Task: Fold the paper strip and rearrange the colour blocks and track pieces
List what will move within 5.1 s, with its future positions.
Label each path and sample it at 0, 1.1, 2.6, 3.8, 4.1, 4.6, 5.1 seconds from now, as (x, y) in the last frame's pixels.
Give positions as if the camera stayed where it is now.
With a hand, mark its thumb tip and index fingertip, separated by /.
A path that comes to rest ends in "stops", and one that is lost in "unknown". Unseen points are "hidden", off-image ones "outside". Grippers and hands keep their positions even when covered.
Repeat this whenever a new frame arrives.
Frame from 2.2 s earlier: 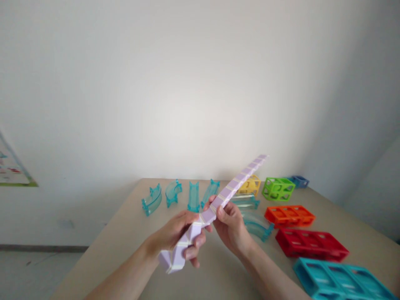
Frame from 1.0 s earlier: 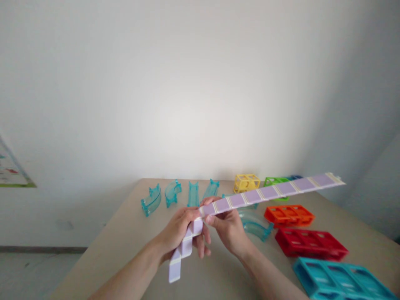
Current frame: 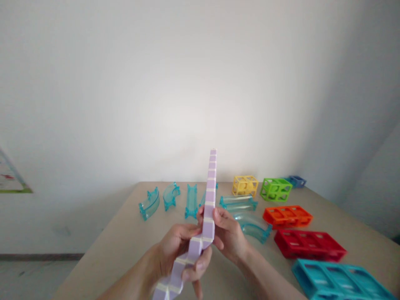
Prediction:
lilac and white twisty snake puzzle strip: (209, 218) (206, 219) (212, 226) (201, 221) (204, 234) (202, 233) (196, 225)
left hand: (203, 225)/(218, 246) (200, 217)/(204, 239) (205, 223)/(219, 244) (195, 211)/(210, 230) (204, 221)/(220, 239) (202, 217)/(205, 251) (199, 213)/(206, 226)
right hand: (214, 209)/(199, 215) (217, 208)/(204, 215) (217, 207)/(203, 211) (216, 217)/(209, 205) (220, 205)/(205, 215) (219, 211)/(209, 210) (220, 212)/(216, 201)

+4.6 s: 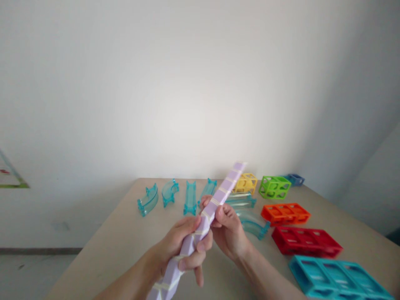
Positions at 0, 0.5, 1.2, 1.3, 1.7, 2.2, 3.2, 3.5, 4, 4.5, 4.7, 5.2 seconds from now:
lilac and white twisty snake puzzle strip: (201, 229) (194, 222) (199, 233) (199, 234) (199, 236) (200, 235) (191, 224) (191, 226) (199, 240) (188, 227) (189, 229) (202, 241)
left hand: (200, 213)/(203, 247) (197, 210)/(205, 222) (205, 216)/(215, 233) (203, 217)/(215, 228) (209, 223)/(214, 238) (213, 222)/(215, 236) (195, 207)/(205, 223) (197, 208)/(206, 212) (206, 222)/(217, 227) (194, 205)/(206, 208) (196, 207)/(206, 210) (205, 220)/(216, 232)
right hand: (218, 208)/(208, 207) (219, 209)/(215, 198) (217, 204)/(201, 208) (216, 204)/(201, 208) (213, 204)/(204, 201) (211, 204)/(206, 200) (212, 214)/(209, 201) (218, 206)/(210, 199) (219, 198)/(203, 209) (218, 206)/(208, 202) (220, 206)/(208, 204) (216, 206)/(202, 213)

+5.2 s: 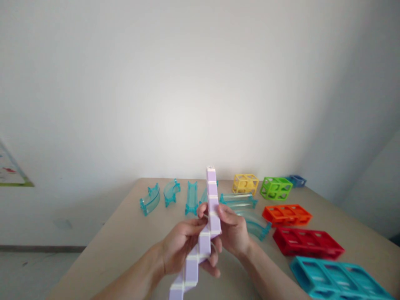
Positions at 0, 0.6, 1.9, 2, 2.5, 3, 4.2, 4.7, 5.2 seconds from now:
lilac and white twisty snake puzzle strip: (204, 240) (194, 237) (195, 238) (196, 238) (200, 242) (197, 240) (195, 241) (195, 245) (193, 243)
left hand: (207, 220)/(218, 232) (203, 212)/(213, 224) (204, 210)/(208, 212) (202, 207)/(209, 214) (201, 209)/(210, 222) (208, 215)/(206, 240) (206, 217)/(214, 230) (211, 223)/(214, 233) (207, 218)/(214, 233)
right hand: (219, 206)/(205, 213) (219, 210)/(212, 201) (215, 198)/(206, 202) (217, 197)/(207, 199) (217, 200)/(210, 194) (214, 206)/(203, 203) (215, 205)/(210, 202) (212, 202)/(205, 205) (212, 201)/(205, 201)

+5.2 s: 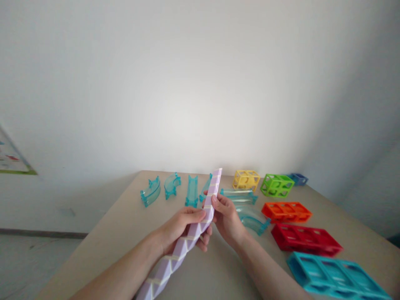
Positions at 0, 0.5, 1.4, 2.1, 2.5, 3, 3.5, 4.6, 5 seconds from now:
lilac and white twisty snake puzzle strip: (192, 235) (191, 229) (198, 230) (193, 233) (185, 230) (187, 230) (196, 241) (195, 238) (186, 235)
left hand: (207, 211)/(213, 226) (200, 205)/(206, 214) (207, 208)/(207, 233) (205, 207)/(215, 220) (197, 198)/(208, 213) (200, 200)/(207, 214) (210, 217)/(220, 230) (204, 205)/(213, 221) (199, 200)/(208, 214)
right hand: (212, 195)/(205, 195) (214, 202)/(215, 190) (222, 201)/(205, 202) (212, 205)/(205, 198) (209, 211)/(209, 197) (221, 205)/(208, 200) (221, 198)/(207, 219) (214, 203)/(209, 193) (209, 208)/(211, 197)

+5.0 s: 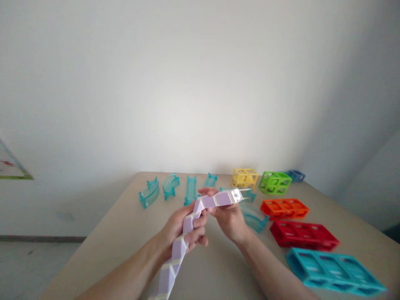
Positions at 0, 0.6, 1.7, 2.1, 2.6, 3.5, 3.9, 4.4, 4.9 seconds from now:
lilac and white twisty snake puzzle strip: (185, 236) (187, 242) (186, 241) (202, 247) (192, 245) (188, 255) (187, 251) stops
left hand: (197, 200)/(206, 213) (204, 209)/(209, 226) (197, 199)/(204, 215) (200, 208)/(208, 202) (200, 201)/(202, 206) (212, 213)/(206, 227) (210, 209)/(204, 221) (206, 206)/(205, 217) (205, 205)/(206, 217)
right hand: (208, 208)/(209, 196) (220, 204)/(206, 217) (209, 202)/(210, 193) (214, 192)/(215, 186) (211, 195)/(209, 191) (207, 195)/(203, 206) (208, 194)/(202, 202) (203, 199)/(204, 198) (214, 191)/(208, 195)

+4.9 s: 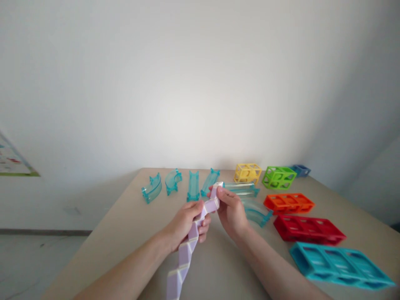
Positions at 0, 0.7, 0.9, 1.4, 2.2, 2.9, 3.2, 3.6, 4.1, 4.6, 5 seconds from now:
lilac and white twisty snake puzzle strip: (189, 243) (207, 241) (204, 240) (202, 241) (192, 243) (197, 243) (189, 240) (184, 242) (188, 247) (184, 237) (185, 239)
left hand: (207, 200)/(209, 211) (208, 206)/(218, 218) (204, 201)/(217, 212) (207, 204)/(218, 216) (206, 202)/(219, 213) (207, 207)/(219, 219) (205, 204)/(215, 211) (202, 201)/(210, 203) (207, 206)/(217, 214) (178, 177)/(183, 175) (187, 182)/(194, 182)
right hand: (217, 186)/(210, 190) (224, 180)/(215, 181) (220, 183)/(211, 181) (220, 185)/(210, 184) (214, 188)/(204, 191) (211, 193)/(207, 196) (211, 192)/(208, 193) (209, 198)/(207, 193) (210, 186)/(207, 198) (186, 216)/(183, 229) (185, 217)/(186, 224)

